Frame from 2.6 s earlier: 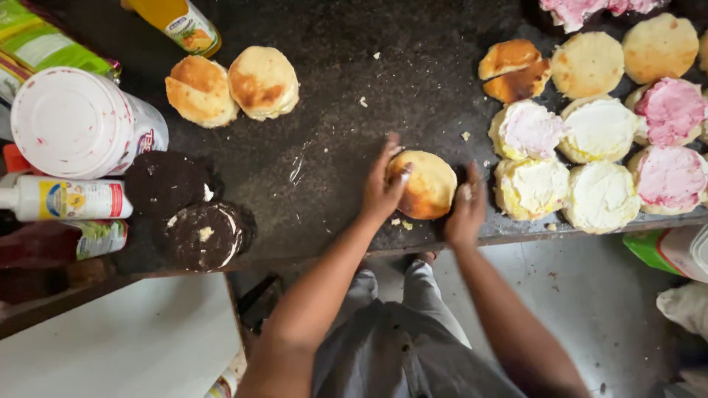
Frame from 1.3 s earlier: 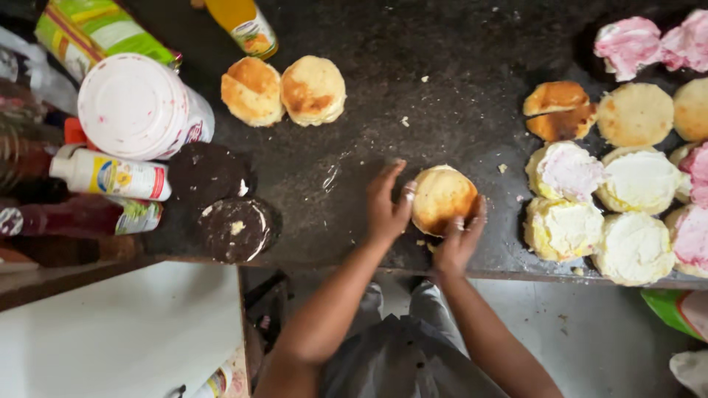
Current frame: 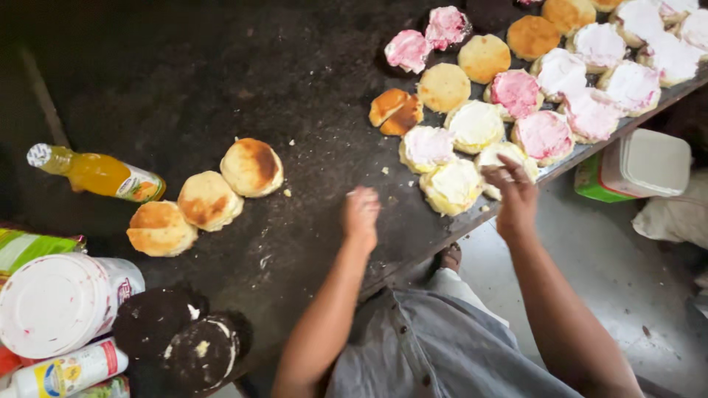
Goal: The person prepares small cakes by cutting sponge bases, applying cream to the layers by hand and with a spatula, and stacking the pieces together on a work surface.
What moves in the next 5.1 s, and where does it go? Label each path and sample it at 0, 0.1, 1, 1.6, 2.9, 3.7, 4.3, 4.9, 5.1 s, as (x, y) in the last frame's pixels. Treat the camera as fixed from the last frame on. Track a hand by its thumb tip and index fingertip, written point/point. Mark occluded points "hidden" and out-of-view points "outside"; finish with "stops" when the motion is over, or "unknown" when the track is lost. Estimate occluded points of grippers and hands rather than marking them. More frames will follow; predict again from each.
cracked brown sponge top: (396, 112) (396, 112) (396, 112) (396, 112) (396, 112) (363, 140) (398, 197) (425, 192) (427, 181)
sponge layer with pale pink cream: (426, 148) (426, 148) (384, 138) (362, 141) (402, 202) (402, 202) (395, 219) hidden hidden
left hand: (362, 191)/(363, 188) (380, 180)/(385, 175) (347, 131)/(369, 137) (315, 127)/(350, 122) (374, 192)/(354, 174) (366, 210)/(358, 194) (377, 193)/(372, 180) (411, 196)/(398, 179) (422, 185)/(412, 163)
right hand: (494, 176)/(494, 159) (518, 165)/(518, 150) (363, 121)/(375, 120) (343, 104)/(346, 118) (389, 170)/(368, 121) (378, 161)/(351, 148) (403, 219)/(394, 178) (440, 200)/(444, 183) (431, 196)/(438, 178)

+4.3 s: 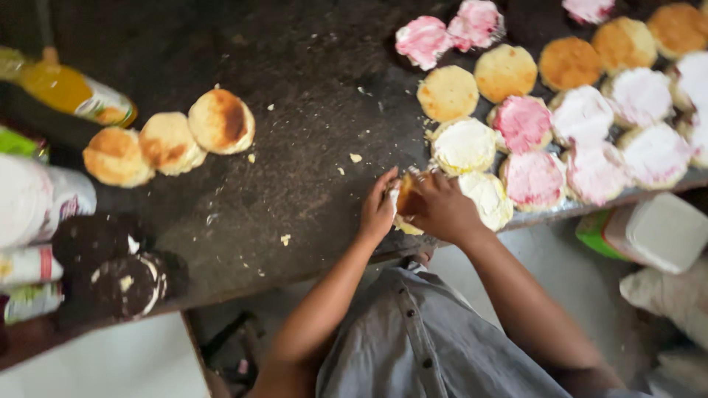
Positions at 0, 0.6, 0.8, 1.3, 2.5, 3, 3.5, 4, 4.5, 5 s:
cracked brown sponge top: (409, 197) (434, 203) (441, 193) (422, 196) (412, 200) (399, 189) (387, 205) (377, 192) (361, 192) (369, 178)
left hand: (394, 185)/(394, 171) (427, 199)/(419, 178) (442, 192)/(439, 166) (421, 197)/(412, 175) (419, 188)/(425, 170) (390, 183)/(384, 169) (390, 182)/(397, 161) (378, 191)/(366, 176) (344, 166)/(351, 143) (372, 178)/(359, 161)
right hand: (411, 219)/(415, 176) (456, 212)/(466, 196) (447, 205)/(461, 189) (442, 194)/(451, 172) (420, 214)/(437, 196) (409, 188)/(408, 171) (403, 220)/(426, 200) (394, 189)/(388, 173) (403, 205)/(411, 181) (386, 179)/(382, 163)

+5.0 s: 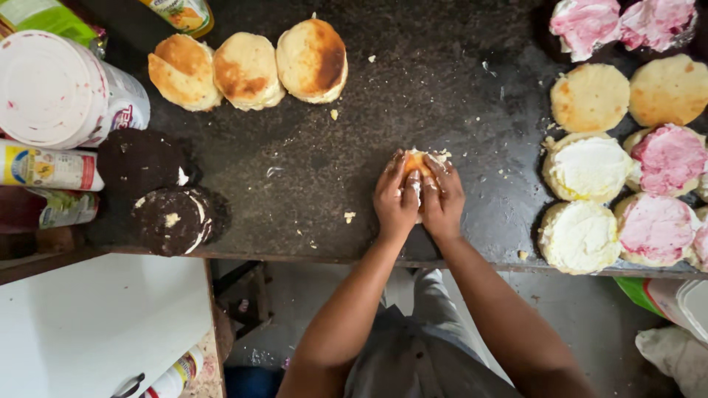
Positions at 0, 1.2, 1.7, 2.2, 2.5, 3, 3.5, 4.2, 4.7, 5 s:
cracked brown sponge top: (418, 179) (373, 202) (378, 209) (361, 193) (354, 196) (360, 185) (368, 184) (302, 121) (227, 130) (227, 130)
left hand: (413, 174)/(404, 153) (377, 175)/(398, 169) (384, 199)/(375, 178) (381, 190)/(367, 169) (375, 193)/(355, 174) (367, 179)/(356, 156) (325, 214)/(320, 197) (315, 213)/(322, 198) (369, 207)/(371, 175) (418, 225)/(417, 200)
right hand: (429, 178)/(428, 160) (383, 220)/(388, 180) (436, 182)/(438, 157) (412, 180)/(413, 160) (412, 178)/(416, 156) (411, 170)/(407, 152) (439, 179)/(425, 172) (374, 109)/(359, 113) (388, 154)/(368, 183) (578, 193)/(540, 193)

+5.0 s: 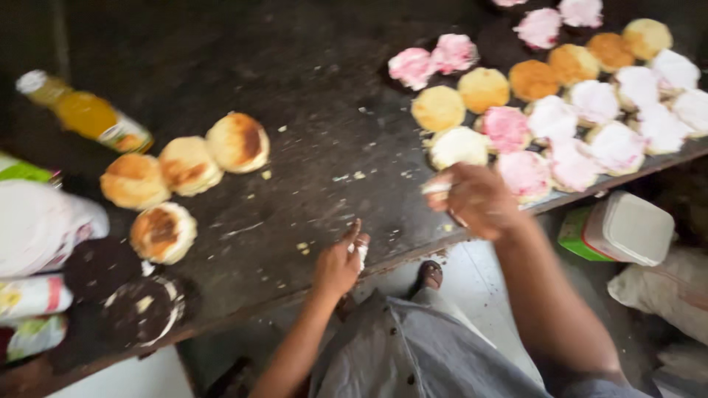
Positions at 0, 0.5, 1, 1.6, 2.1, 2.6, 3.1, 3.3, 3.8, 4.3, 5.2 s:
sponge layer with white cream: (458, 148) (458, 148) (459, 162) (479, 190) (433, 233) (433, 233) (433, 233) (433, 233) hidden hidden hidden
pale plain sponge top: (439, 108) (439, 108) (439, 108) (439, 108) (439, 108) (413, 128) (434, 136) (457, 175) (441, 195) (412, 185) (402, 187)
left hand: (366, 241)/(360, 222) (404, 147)/(386, 144) (424, 145)/(437, 152) (446, 176)/(449, 178) (400, 139)/(404, 142) (387, 121)/(403, 119) (398, 129)/(412, 123) (408, 154)/(436, 156) (413, 173)/(399, 162) (392, 182)/(383, 171) (375, 180)/(370, 168)
right hand: (467, 168)/(444, 179) (553, 171)/(547, 172) (546, 184)/(538, 182) (491, 174)/(478, 174) (494, 195)/(506, 177) (515, 198)/(516, 178) (500, 191)/(494, 173) (492, 170)/(473, 160) (471, 201)/(481, 183) (442, 198)/(443, 181) (423, 177)/(414, 166)

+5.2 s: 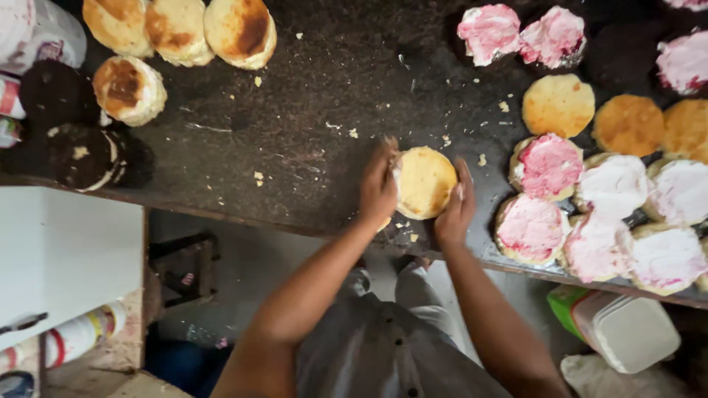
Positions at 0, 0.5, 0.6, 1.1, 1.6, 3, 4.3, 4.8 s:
pale plain sponge top: (425, 182) (426, 181) (429, 190) (424, 183) (417, 184) (311, 166) (206, 80) (206, 80)
left hand: (398, 163)/(400, 147) (415, 179)/(406, 156) (409, 173)/(402, 149) (404, 170)/(395, 152) (400, 156)/(421, 150) (274, 181)/(282, 171) (372, 205)/(364, 187) (508, 158)/(511, 165)
right hand: (453, 180)/(449, 162) (455, 183)/(456, 163) (459, 195)/(467, 170) (455, 183)/(454, 160) (414, 197)/(428, 162) (391, 158)/(397, 144) (456, 307)/(456, 290) (585, 278)/(581, 266)

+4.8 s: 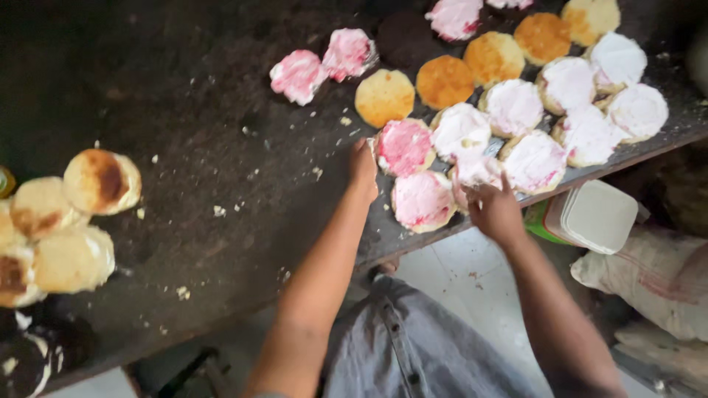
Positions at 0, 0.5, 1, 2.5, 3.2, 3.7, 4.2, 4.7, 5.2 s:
sponge layer with bright pink cream: (404, 146) (407, 160) (431, 184) (357, 208) hidden hidden hidden hidden hidden
golden plain sponge top: (385, 97) (385, 97) (385, 97) (349, 134) (351, 206) (468, 184) (354, 186) (335, 196) (305, 240)
left hand: (372, 142)/(380, 146) (393, 130)/(409, 134) (402, 144)/(430, 156) (338, 134)/(350, 130) (339, 193)/(332, 175) (471, 165)/(470, 150) (355, 185)/(339, 171) (317, 197)/(304, 186) (286, 243)/(274, 235)
right hand: (472, 198)/(465, 190) (464, 220)/(467, 203) (475, 171)/(456, 160) (406, 162)/(405, 139) (360, 210)/(357, 178) (479, 212)/(490, 195) (387, 180)/(389, 161) (369, 181)/(362, 169) (334, 221)/(330, 204)

